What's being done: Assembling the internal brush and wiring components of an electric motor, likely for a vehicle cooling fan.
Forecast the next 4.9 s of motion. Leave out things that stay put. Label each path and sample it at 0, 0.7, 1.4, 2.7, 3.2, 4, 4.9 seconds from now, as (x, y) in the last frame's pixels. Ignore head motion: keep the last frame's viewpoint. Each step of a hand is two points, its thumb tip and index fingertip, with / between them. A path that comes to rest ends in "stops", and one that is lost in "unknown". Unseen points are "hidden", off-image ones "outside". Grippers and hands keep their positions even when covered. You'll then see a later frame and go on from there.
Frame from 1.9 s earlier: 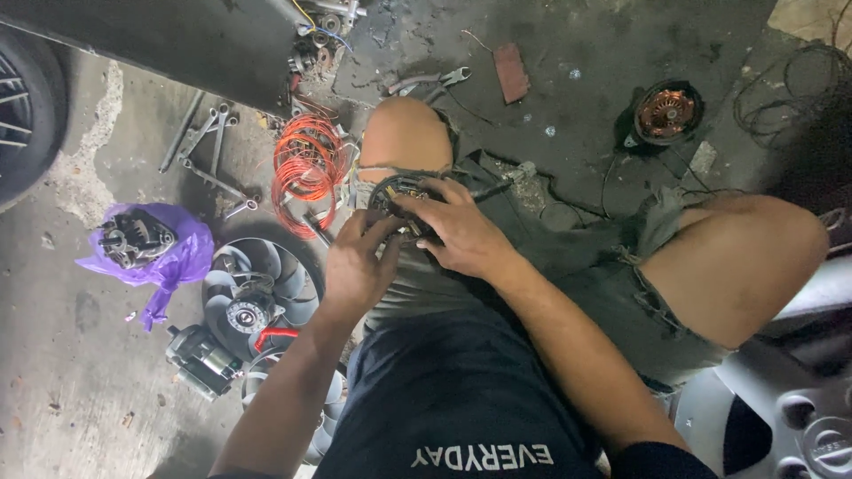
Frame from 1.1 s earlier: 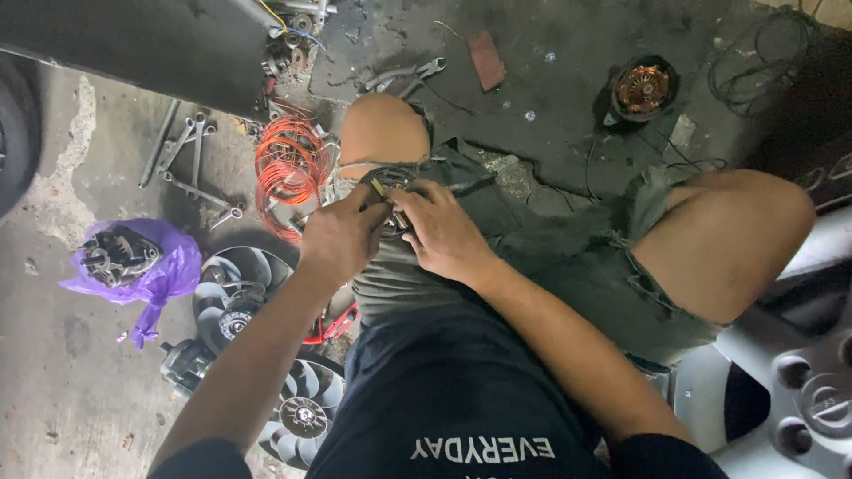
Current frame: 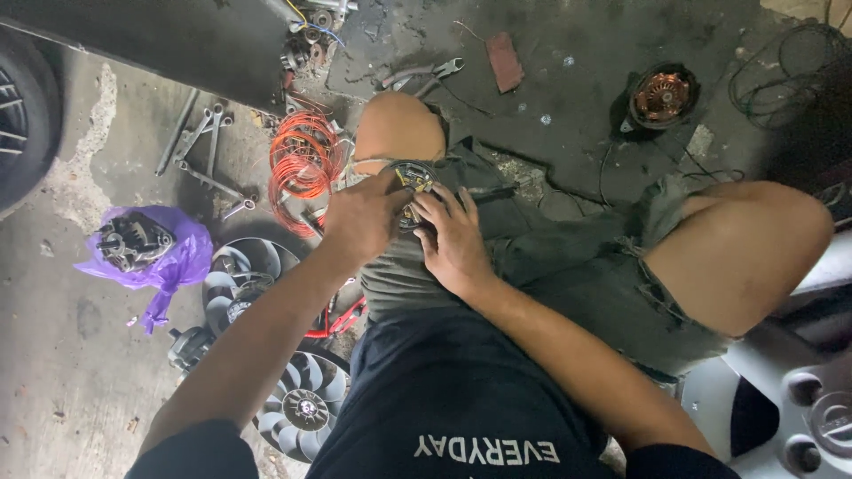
left hand: (393, 210)/(401, 204) (391, 201)/(398, 203) (403, 226)/(403, 219) (408, 224)/(403, 216) (408, 219)/(410, 219) (398, 224)/(401, 204) (402, 230)/(407, 213)
right hand: (416, 232)/(416, 196) (408, 230)/(409, 195) (418, 235)/(392, 191) (425, 231)/(391, 189) (416, 230)/(396, 186) (478, 48)/(476, 23) (480, 35)/(465, 7)

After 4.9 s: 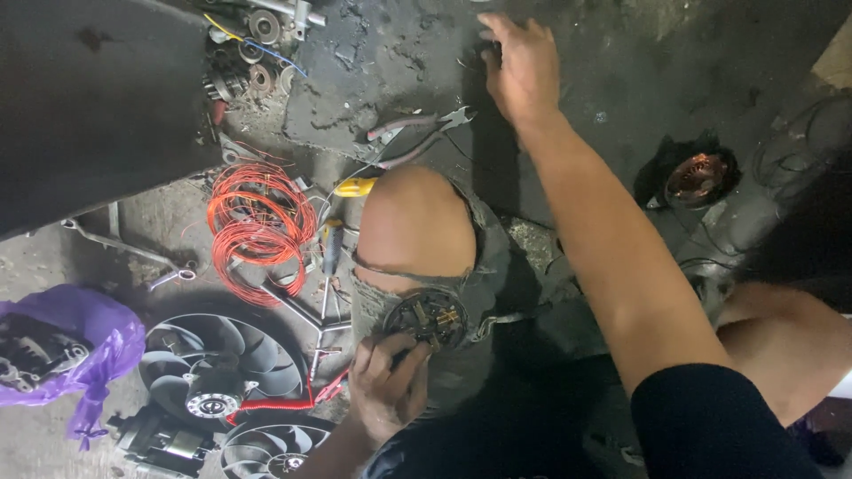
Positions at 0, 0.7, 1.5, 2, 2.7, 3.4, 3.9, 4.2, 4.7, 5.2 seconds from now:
round black motor brush holder plate with wire lead: (425, 325) (429, 317) (415, 310) (416, 312) (417, 305) stops
left hand: (422, 357)/(430, 344) (422, 357)/(430, 338) (427, 362)/(431, 362) (432, 374)/(438, 372) (427, 368)/(434, 371) stops
right hand: (498, 56)/(483, 20) (529, 90)/(526, 41) (555, 352)/(566, 299) (500, 442)/(486, 410) (488, 442)/(479, 425) (463, 377)/(462, 362) (449, 368)/(450, 351) stops

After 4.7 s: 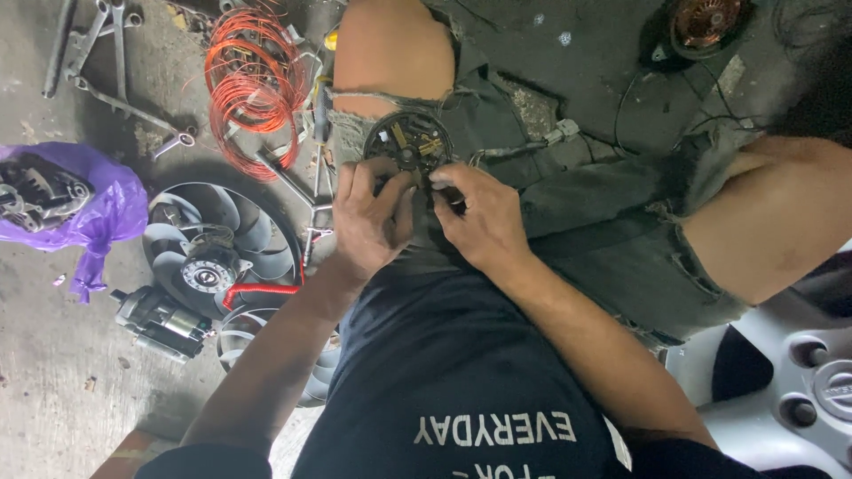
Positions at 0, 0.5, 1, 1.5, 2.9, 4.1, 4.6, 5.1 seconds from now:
round black motor brush holder plate with wire lead: (407, 152) (407, 150) (408, 150) (402, 149) (391, 140) (407, 125) stops
left hand: (407, 181)/(417, 182) (408, 181)/(417, 183) (409, 182)/(416, 184) (406, 181)/(410, 184) (379, 149)/(373, 131) outside outside outside
right hand: (433, 196)/(429, 176) (434, 194)/(434, 174) (433, 192)/(427, 175) (426, 186)/(420, 166) (470, 160)/(472, 130) (473, 124)/(475, 99) stops

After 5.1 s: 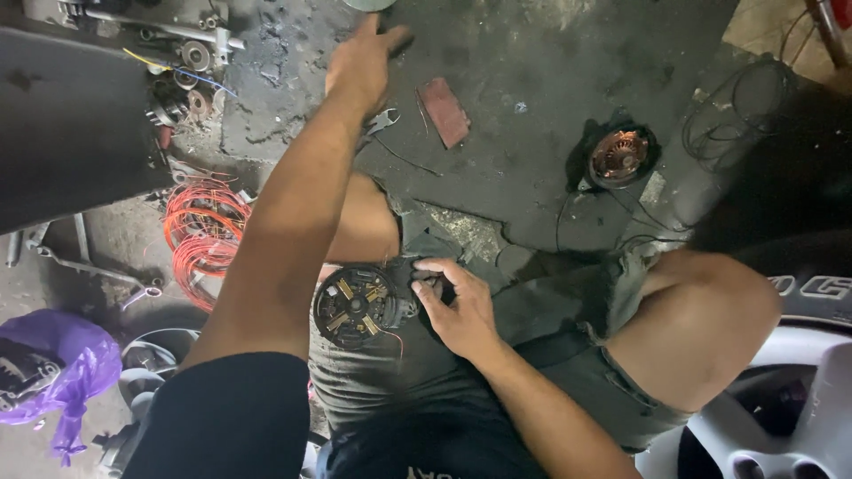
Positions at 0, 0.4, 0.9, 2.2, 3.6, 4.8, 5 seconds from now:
round black motor brush holder plate with wire lead: (355, 306) (355, 306) (355, 306) (355, 306) (361, 306) (376, 298) (376, 298)
left hand: (402, 34)/(391, 27) (394, 64)/(398, 48) (429, 131)/(418, 112) (458, 409)/(458, 391) (393, 309)/(379, 289) (586, 124)/(580, 123) (593, 131)/(583, 125)
right hand: (417, 289)/(418, 266) (419, 289)/(420, 265) (449, 280)/(451, 254) (477, 411)/(474, 418) (452, 296)/(447, 286) (448, 298)/(446, 288) (449, 304)/(442, 282)

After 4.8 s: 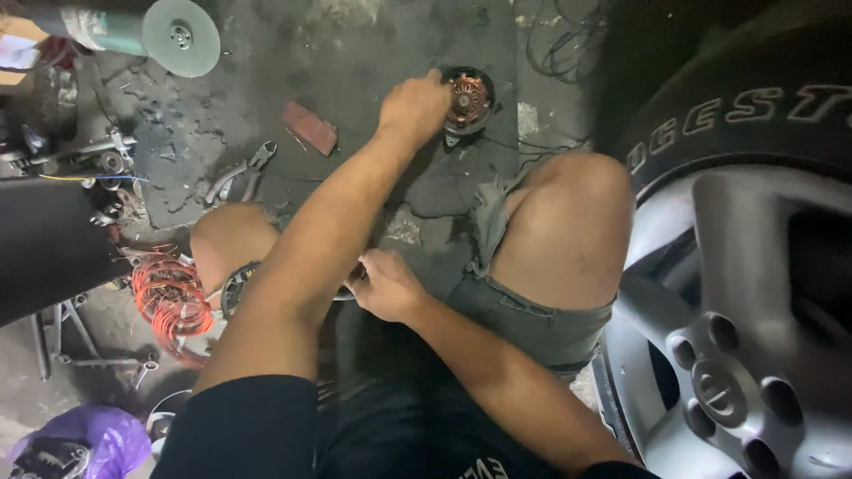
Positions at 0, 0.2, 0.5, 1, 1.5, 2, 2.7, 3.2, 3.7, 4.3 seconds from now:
round black motor brush holder plate with wire lead: (250, 290) (250, 290) (250, 290) (250, 290) (250, 290) (250, 290) (254, 301) (253, 295) (254, 298) (261, 311)
left hand: (436, 99)/(435, 100) (443, 102)/(438, 101) (437, 102)/(435, 100) (442, 98)/(439, 94) (420, 121)/(431, 100) (240, 272)/(240, 261) (244, 318)/(238, 305) (248, 313)/(247, 297) (244, 321)/(208, 307) (192, 378)/(173, 369)
right hand: (351, 279)/(352, 272) (350, 282)/(337, 266) (347, 284)/(336, 267) (349, 283)/(341, 271) (349, 285)/(339, 267) (334, 288)/(327, 268) (341, 283)/(333, 264) (344, 286)/(336, 267) (338, 290)/(333, 269) (314, 301)/(315, 275)

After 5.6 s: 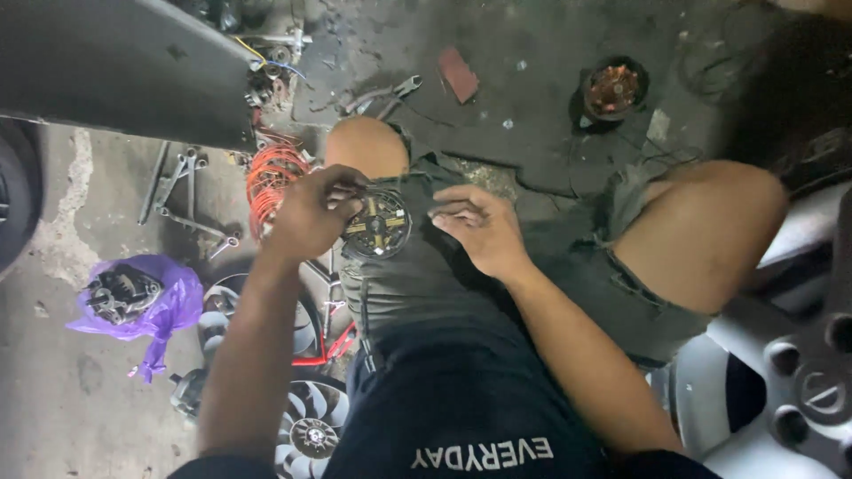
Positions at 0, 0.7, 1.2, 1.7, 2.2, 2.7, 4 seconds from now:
left hand: (357, 206)/(361, 183) (370, 238)/(380, 229) (370, 244)/(370, 235) (369, 243)/(373, 224) (371, 234)/(380, 224) (372, 237)/(380, 226) (392, 256)/(389, 245)
right hand: (431, 222)/(438, 199) (421, 226)/(419, 215) (420, 226)/(417, 212) (422, 227)/(418, 214) (422, 228)/(418, 215) (422, 229)/(417, 215) (396, 253)/(387, 240)

